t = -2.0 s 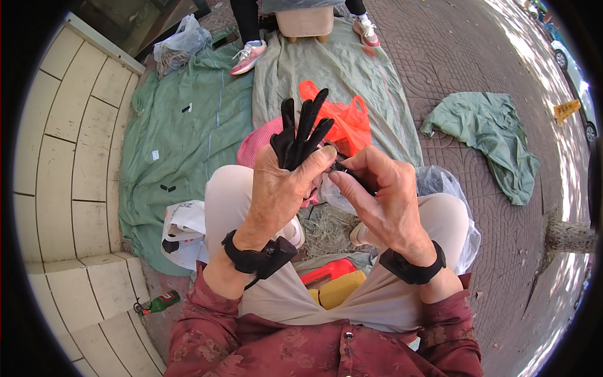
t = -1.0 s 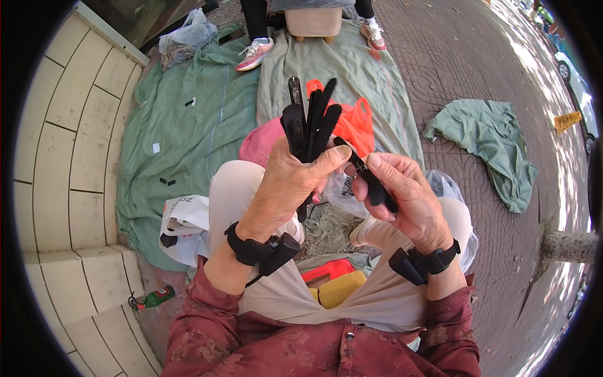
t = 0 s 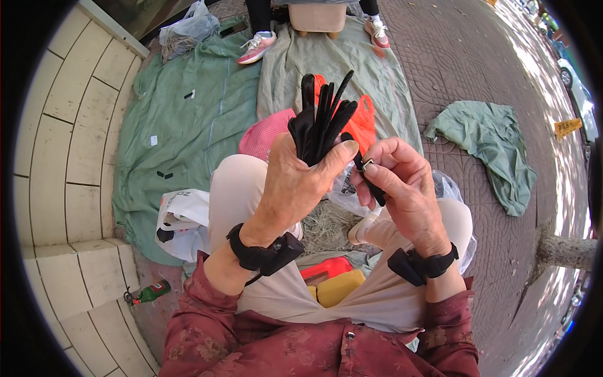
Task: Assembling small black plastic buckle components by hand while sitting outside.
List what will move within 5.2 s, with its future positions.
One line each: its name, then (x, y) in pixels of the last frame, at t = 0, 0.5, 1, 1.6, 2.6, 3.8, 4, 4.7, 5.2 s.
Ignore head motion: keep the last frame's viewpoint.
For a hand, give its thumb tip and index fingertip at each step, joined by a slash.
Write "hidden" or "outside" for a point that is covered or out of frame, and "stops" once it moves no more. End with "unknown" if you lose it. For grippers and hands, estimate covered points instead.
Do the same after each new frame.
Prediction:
bundle of black straps: (316, 138) (326, 144) (324, 143) (339, 150) (318, 135) (327, 142) (324, 138) (332, 142) (322, 136)
black strap with metal buckle: (364, 167) (367, 167) (366, 168) (371, 168) (368, 158) (376, 157) (374, 152) (375, 161) (375, 160)
left hand: (356, 146)/(344, 149) (356, 152)/(352, 157) (358, 152)/(352, 160) (365, 158)/(358, 159) (359, 144)/(352, 156) (370, 150)/(364, 156) (367, 144)/(360, 157) (369, 152)/(357, 157) (364, 137)/(357, 159)
right hand: (370, 167)/(371, 161) (371, 168)/(372, 160) (371, 170)/(374, 163) (374, 170)/(378, 163) (374, 162)/(378, 154) (380, 159)/(387, 158) (377, 155)/(385, 152) (381, 157)/(388, 156) (386, 151)/(380, 150)

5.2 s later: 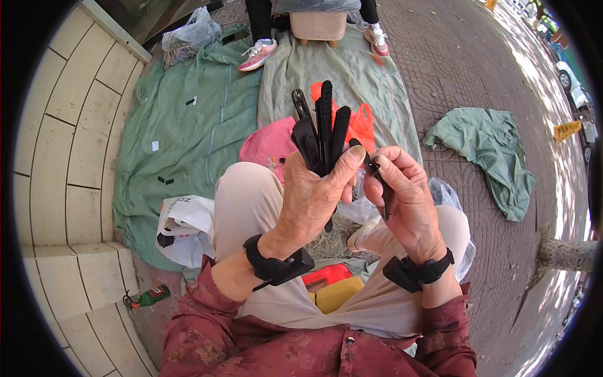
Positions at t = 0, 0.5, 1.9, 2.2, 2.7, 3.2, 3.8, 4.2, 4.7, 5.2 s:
bundle of black straps: (320, 146) (319, 147) (316, 146) (321, 146) (329, 148) (336, 159) (330, 157) (304, 159) (310, 151) (293, 162)
black strap with metal buckle: (372, 169) (371, 171) (370, 178) (371, 179) (375, 176) (375, 178) (372, 167) (348, 162) (350, 157) (349, 171)
left hand: (361, 147)/(354, 168) (359, 152)/(352, 165) (358, 151)/(353, 160) (364, 157)/(354, 157) (367, 160)/(357, 155) (362, 163)/(359, 163) (364, 156)/(358, 169) (327, 160)/(321, 156) (335, 152)/(330, 155) (330, 158)/(325, 156)
right hand: (382, 160)/(377, 159) (379, 175)/(378, 162) (373, 187)/(382, 173) (375, 186)/(381, 175) (376, 183)/(382, 172) (378, 183)/(382, 172) (376, 173)/(381, 165) (363, 164)/(361, 157) (358, 158)/(358, 159) (361, 175)/(361, 169)

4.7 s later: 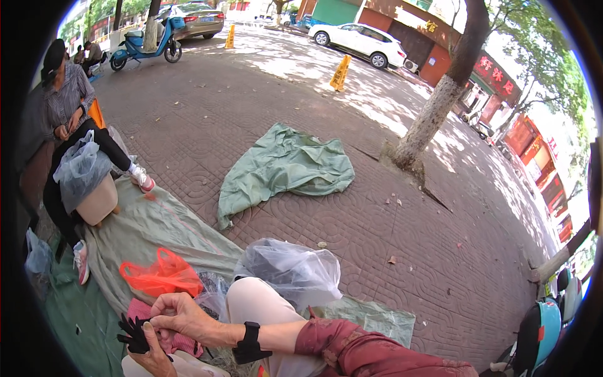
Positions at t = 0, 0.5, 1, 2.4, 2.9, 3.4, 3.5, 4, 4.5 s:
bundle of black straps: (135, 336) (136, 348) (136, 342) (132, 334) (138, 336) (134, 336) stops
black strap with metal buckle: (151, 321) (157, 330) (152, 326) (158, 321) (158, 321) (159, 322) (158, 323) (159, 326) (158, 336)
left hand: (143, 326)/(147, 326) (146, 331)/(147, 329) (147, 328)/(149, 333) (149, 322)/(153, 323) (151, 322)/(157, 325) (151, 325)/(151, 321) (152, 327)/(152, 321) (151, 329)/(146, 321) (145, 328)/(135, 320)
right hand: (151, 321)/(154, 320) (156, 332)/(153, 328) (156, 329)/(157, 325) (158, 321)/(158, 313) (160, 322)/(161, 314) (162, 324)/(163, 315) (162, 325)/(163, 315) (163, 329)/(159, 318) (164, 340)/(160, 331)

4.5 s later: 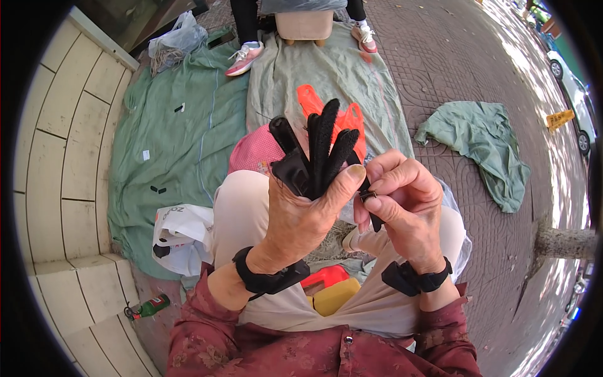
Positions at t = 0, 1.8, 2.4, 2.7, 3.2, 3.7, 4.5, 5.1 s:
bundle of black straps: (311, 165) (302, 159) (304, 170) (308, 177) (317, 174) (328, 172) (331, 172) (337, 169)
black strap with metal buckle: (367, 194) (362, 192) (367, 187) (369, 185) (369, 180) (372, 178) stops
left hand: (358, 172)/(347, 151) (351, 164)/(343, 157) (348, 163)/(341, 169) (353, 169)/(342, 168) (355, 171)/(346, 169) (361, 169)/(358, 168) (367, 178)/(363, 169) (371, 172)/(369, 167)
right hand: (369, 204)/(379, 192) (365, 204)/(375, 192) (373, 195)/(383, 183) (376, 193)/(385, 183) (373, 187)/(383, 179) (372, 186)/(380, 180) (376, 176)/(383, 167) (379, 174)/(383, 166)

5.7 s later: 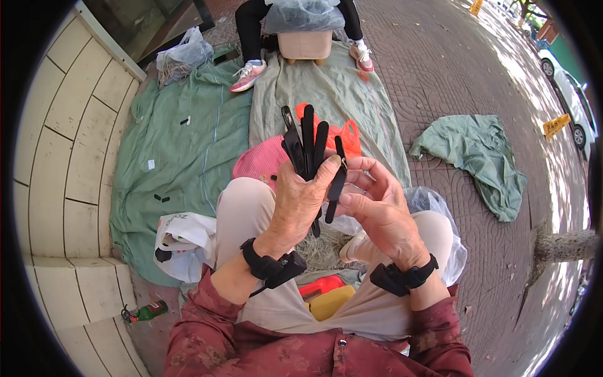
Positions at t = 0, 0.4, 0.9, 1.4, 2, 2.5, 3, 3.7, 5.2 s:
bundle of black straps: (306, 158) (316, 162) (323, 173) (279, 162) (303, 170) (321, 174) (327, 177) (325, 176) (315, 182)
black strap with metal buckle: (339, 176) (349, 183) (356, 178) (333, 178) (348, 180) (351, 181) (353, 182) (349, 181) (323, 183)
left hand: (338, 157)/(334, 153) (346, 163)/(342, 162) (350, 175)/(349, 180) (305, 153)/(302, 175) (338, 166)/(335, 176) (357, 182)/(355, 182) (359, 190)/(355, 189) (353, 185)/(350, 182) (343, 194)/(337, 197)
right hand: (346, 193)/(346, 167) (353, 186)/(357, 168) (362, 181)/(367, 167) (348, 199)/(352, 196) (351, 193)/(356, 187) (374, 169)/(371, 164) (375, 172)/(369, 170) (370, 180)/(368, 181) (356, 179)/(350, 179)

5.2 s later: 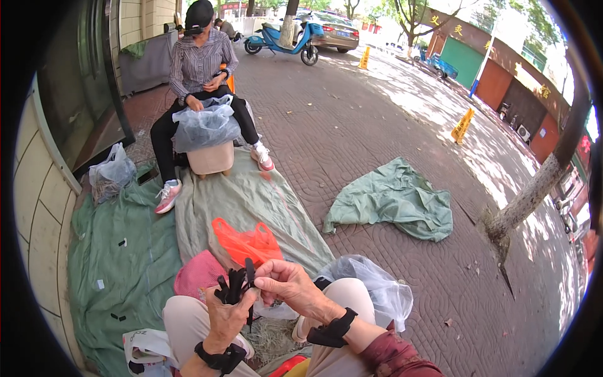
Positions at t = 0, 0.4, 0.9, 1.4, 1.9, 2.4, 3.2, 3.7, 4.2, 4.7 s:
bundle of black straps: (233, 287) (240, 288) (235, 278) (230, 280) (195, 268) (195, 282) (184, 287) (173, 290) (188, 283) (191, 285)
black strap with metal buckle: (252, 283) (258, 280) (263, 277) (273, 284) (263, 262) (233, 286) stops
short black strap piece: hidden hidden hidden hidden hidden hidden hidden hidden (258, 323) (259, 285)
left hand: (256, 290)/(253, 294) (257, 293)/(255, 296) (259, 280)/(258, 285) (256, 282)/(254, 285) (216, 261)/(221, 263) (187, 258)/(205, 258) (174, 261)/(192, 259) (166, 268)/(183, 268) (182, 267)/(199, 269) (192, 266)/(206, 267)
right hand: (260, 278)/(258, 278) (257, 280)/(258, 282) (263, 271)/(261, 277) (265, 277)/(264, 275) (271, 258)/(270, 258) (262, 262)/(258, 265) (275, 251)/(272, 254) (270, 310)/(267, 312) (268, 329)/(262, 327) (274, 291)/(270, 290)

